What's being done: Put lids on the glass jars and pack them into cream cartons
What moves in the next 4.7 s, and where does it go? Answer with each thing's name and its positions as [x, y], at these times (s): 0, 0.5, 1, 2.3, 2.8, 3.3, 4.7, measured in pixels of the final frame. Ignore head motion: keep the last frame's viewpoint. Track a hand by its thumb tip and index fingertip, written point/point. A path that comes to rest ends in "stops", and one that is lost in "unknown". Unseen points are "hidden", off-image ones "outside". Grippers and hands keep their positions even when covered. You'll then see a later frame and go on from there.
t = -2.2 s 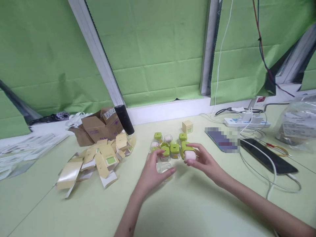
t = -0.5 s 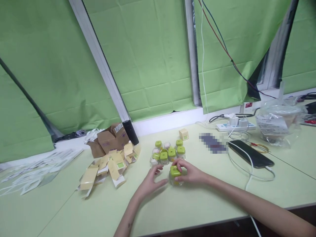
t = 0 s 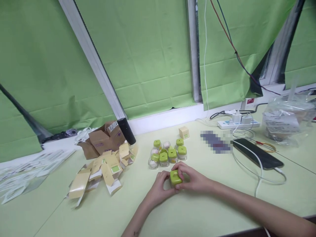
green lid with white insert: [175, 176] [174, 178] [179, 167] hidden hidden hidden hidden
clear glass jar: [176, 185] [173, 184] [178, 175] hidden hidden hidden hidden
cream carton: [124, 153] [126, 150] [145, 150] [185, 178] [185, 180] [184, 176] [179, 175]
left hand: [178, 190]/[175, 179] [137, 149]/[129, 147] [138, 150]/[135, 145] [181, 189]/[174, 168] [181, 192]/[176, 168] [179, 186]/[174, 169] [176, 179]/[179, 167]
right hand: [178, 187]/[184, 179] [179, 188]/[184, 183] [179, 175]/[175, 162] [182, 159]/[181, 156] [181, 162]/[180, 156] [182, 159]/[184, 164] [180, 158]/[180, 160]

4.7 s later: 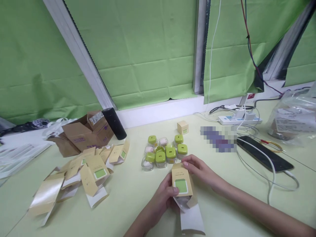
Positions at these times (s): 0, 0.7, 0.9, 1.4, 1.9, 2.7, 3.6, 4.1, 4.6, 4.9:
cream carton: [182, 184] [179, 180] [178, 178] [173, 175] [175, 175] [176, 175] [187, 177] [191, 126] stops
cream carton: [95, 176] [95, 176] [95, 176] [95, 176] [95, 176] [95, 176] [95, 176] [95, 176] [106, 176] [114, 177]
left hand: [179, 190]/[181, 171] [174, 180]/[180, 172] [173, 177]/[178, 170] [170, 175]/[170, 162] [171, 175]/[170, 163] [178, 187]/[172, 165] [180, 194]/[162, 160] [149, 166]/[153, 163] unknown
right hand: [184, 163]/[182, 163] [183, 164]/[177, 173] [184, 167]/[176, 166] [185, 194]/[176, 185] [185, 184]/[183, 185] [184, 192]/[186, 193] [187, 167]/[178, 156] [188, 121]/[188, 119] [189, 151]/[183, 153] [184, 159]/[180, 147]

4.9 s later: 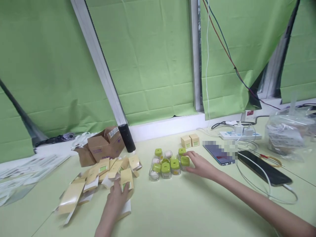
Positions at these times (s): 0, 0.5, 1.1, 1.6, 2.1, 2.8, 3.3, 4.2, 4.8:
green jar lid: [185, 161] [184, 182] [193, 185] [196, 186] [172, 166] [180, 176] [182, 179] [184, 188] [194, 171]
clear glass jar: [185, 168] [183, 194] [181, 192] stops
small yellow ring pin: hidden hidden [184, 188] [199, 153] [186, 156] hidden hidden hidden hidden
left hand: [126, 181]/[119, 180] [187, 204]/[178, 178] [185, 201]/[182, 185] [195, 187]/[197, 176] [168, 162]/[172, 159] [174, 174]/[178, 172] [177, 175]/[181, 177] [181, 183]/[181, 185] [186, 201]/[182, 183]
right hand: [187, 168]/[183, 158] [189, 191]/[182, 175] [189, 193]/[182, 184] [200, 154]/[198, 155] [188, 160]/[184, 152] [183, 176]/[181, 175] [185, 178]/[182, 178] [184, 198]/[176, 177] [194, 177]/[189, 166]

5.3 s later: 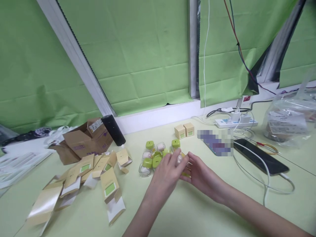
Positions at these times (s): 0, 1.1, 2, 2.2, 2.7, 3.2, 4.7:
green jar lid: [186, 172] [176, 161] [170, 177] [170, 178] [174, 181] [174, 179] [176, 178]
white egg-shaped insert: [179, 159] [189, 163] [174, 178] [175, 178] [177, 181] [178, 177] [182, 186]
left hand: [171, 168]/[187, 156] [173, 162]/[168, 153] [166, 165]/[174, 179] [166, 166]/[178, 178] [174, 175]/[181, 173] [173, 175]/[182, 175] [187, 193]/[185, 180]
right hand: [188, 152]/[177, 155] [179, 172]/[179, 155] [180, 185]/[168, 172] [181, 185]/[167, 172] [182, 186]/[167, 174] [183, 187]/[165, 175] [185, 194]/[177, 189]

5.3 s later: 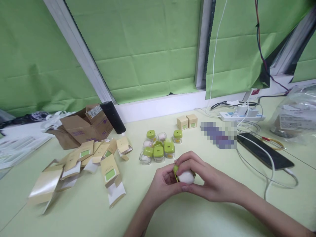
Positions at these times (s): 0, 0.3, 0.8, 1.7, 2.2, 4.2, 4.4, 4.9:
cream carton: [111, 174] [111, 174] [111, 174] [111, 174] [111, 174] [109, 171] [124, 184] [187, 183]
green jar lid: [177, 171] [178, 174] [178, 173] [176, 161] [175, 159] [176, 179] [176, 174] [183, 149]
clear glass jar: hidden hidden hidden [173, 187] [173, 187] [175, 188] [175, 185] [180, 159]
white egg-shaped insert: [186, 177] [188, 181] [188, 180] [179, 168] [178, 165] hidden hidden hidden
left hand: [192, 190]/[185, 177] [191, 191]/[185, 182] [185, 192]/[189, 173] [184, 174]/[176, 156] [179, 172]/[170, 156] [117, 166]/[105, 165] [131, 176]/[117, 167] [192, 197]/[175, 161]
right hand: [185, 187]/[180, 179] [187, 191]/[180, 186] [190, 186]/[180, 180] [190, 178]/[177, 153] [183, 168]/[178, 153] [180, 191]/[176, 186] [178, 186]/[176, 178] [185, 156]/[181, 143]

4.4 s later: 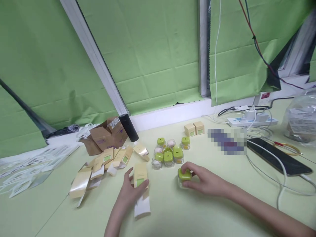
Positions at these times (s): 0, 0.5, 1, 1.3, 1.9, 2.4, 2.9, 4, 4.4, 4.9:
cream carton: [141, 182] [193, 180] [187, 174] [184, 172] [171, 167] [174, 166] [177, 167] [188, 178] [187, 175] [177, 131]
green jar lid: [185, 174] [190, 152] hidden hidden hidden hidden hidden hidden hidden hidden
clear glass jar: [184, 183] [187, 160] hidden hidden hidden hidden hidden hidden hidden hidden
left hand: [146, 176]/[134, 168] [198, 193]/[184, 164] [189, 171]/[183, 159] [183, 164]/[186, 160] [171, 161]/[168, 153] [176, 163]/[173, 154] [179, 165]/[177, 156] [194, 186]/[185, 168] [188, 177]/[180, 165] [162, 158]/[161, 158]
right hand: [187, 185]/[185, 178] [192, 158]/[188, 147] [189, 157]/[184, 156] [190, 157]/[184, 158] [186, 198]/[179, 188] [184, 196]/[180, 185] [186, 183]/[186, 176] [185, 165]/[185, 168] [193, 186]/[182, 168] [174, 129]/[173, 125]

